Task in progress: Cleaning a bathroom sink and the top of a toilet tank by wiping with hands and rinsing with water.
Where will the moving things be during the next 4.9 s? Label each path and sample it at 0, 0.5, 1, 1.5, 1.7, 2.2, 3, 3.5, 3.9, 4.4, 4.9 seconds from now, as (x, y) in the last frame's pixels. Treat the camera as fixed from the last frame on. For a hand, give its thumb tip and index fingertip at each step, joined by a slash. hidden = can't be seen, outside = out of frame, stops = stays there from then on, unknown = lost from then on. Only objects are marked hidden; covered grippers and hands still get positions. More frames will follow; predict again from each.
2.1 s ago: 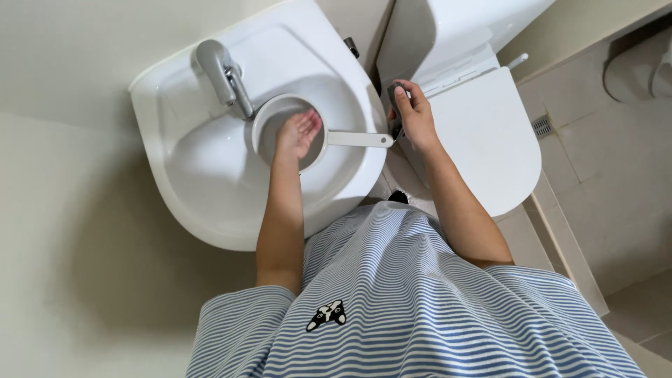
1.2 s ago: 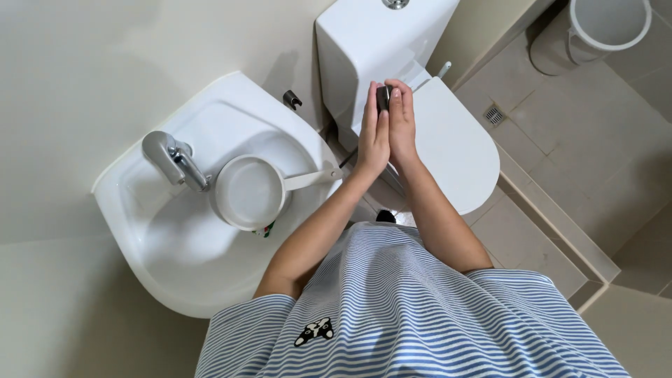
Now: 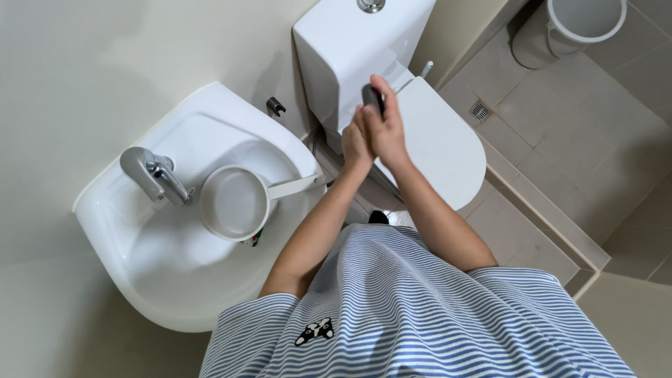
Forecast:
dark metal bidet sprayer with hose: (373, 110) (370, 125) (368, 98) (332, 73) (322, 74) (307, 44) (323, 32) (328, 53) (351, 86) (348, 111) (354, 117)
left hand: (364, 108)/(376, 126) (372, 101)/(378, 136) (384, 98)/(380, 92) (343, 55)/(345, 68) (355, 82)/(358, 93) (338, 44)/(338, 66) (346, 41)/(353, 71) (369, 84)/(373, 88) (350, 121)/(361, 144) (342, 127)/(347, 116) (341, 74)/(348, 96)
right hand: (375, 100)/(374, 85) (384, 79)/(380, 106) (386, 111)/(365, 122) (380, 109)/(371, 137) (382, 101)/(367, 111) (362, 140)/(365, 151) (356, 147)/(362, 160) (351, 141)/(348, 121) (361, 137)/(340, 111) (345, 99)/(344, 110) (359, 120)/(360, 107)

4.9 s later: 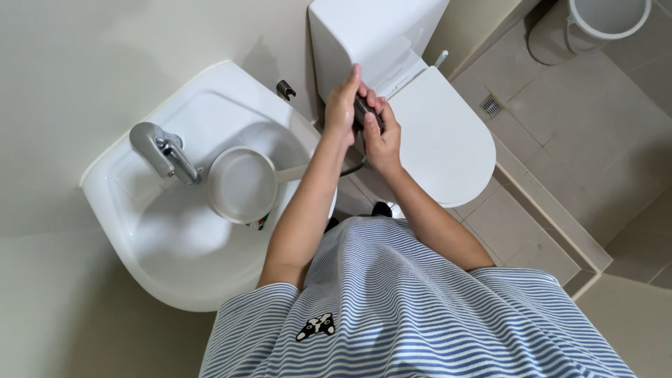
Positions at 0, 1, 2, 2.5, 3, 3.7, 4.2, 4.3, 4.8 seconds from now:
dark metal bidet sprayer with hose: (364, 111) (376, 110) (368, 106) (340, 122) (347, 103) (292, 91) (306, 106) (308, 109) (292, 98)
left hand: (354, 66)/(360, 89) (377, 69)/(379, 95) (365, 101)/(365, 94) (333, 106)/(350, 110) (342, 111)/(361, 117) (293, 67)/(300, 78) (299, 90)/(306, 94) (302, 98)/(311, 99) (279, 79)/(296, 94)
right hand: (370, 114)/(371, 101) (381, 116)/(375, 96) (376, 86)/(366, 98) (339, 120)/(346, 94) (350, 85)/(360, 100) (313, 151)/(313, 151) (264, 170)/(265, 171) (267, 169)/(268, 172) (304, 114)/(299, 125)

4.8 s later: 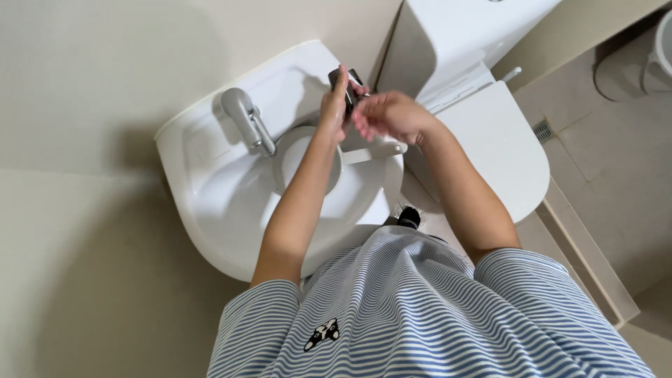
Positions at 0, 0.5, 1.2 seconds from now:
dark metal bidet sprayer with hose: (351, 90) (389, 119) hidden
left hand: (343, 70)/(354, 88) (380, 79)/(396, 78) (421, 66)/(430, 75)
right hand: (364, 108)/(358, 118) (391, 87)/(379, 62) (432, 80)/(423, 68)

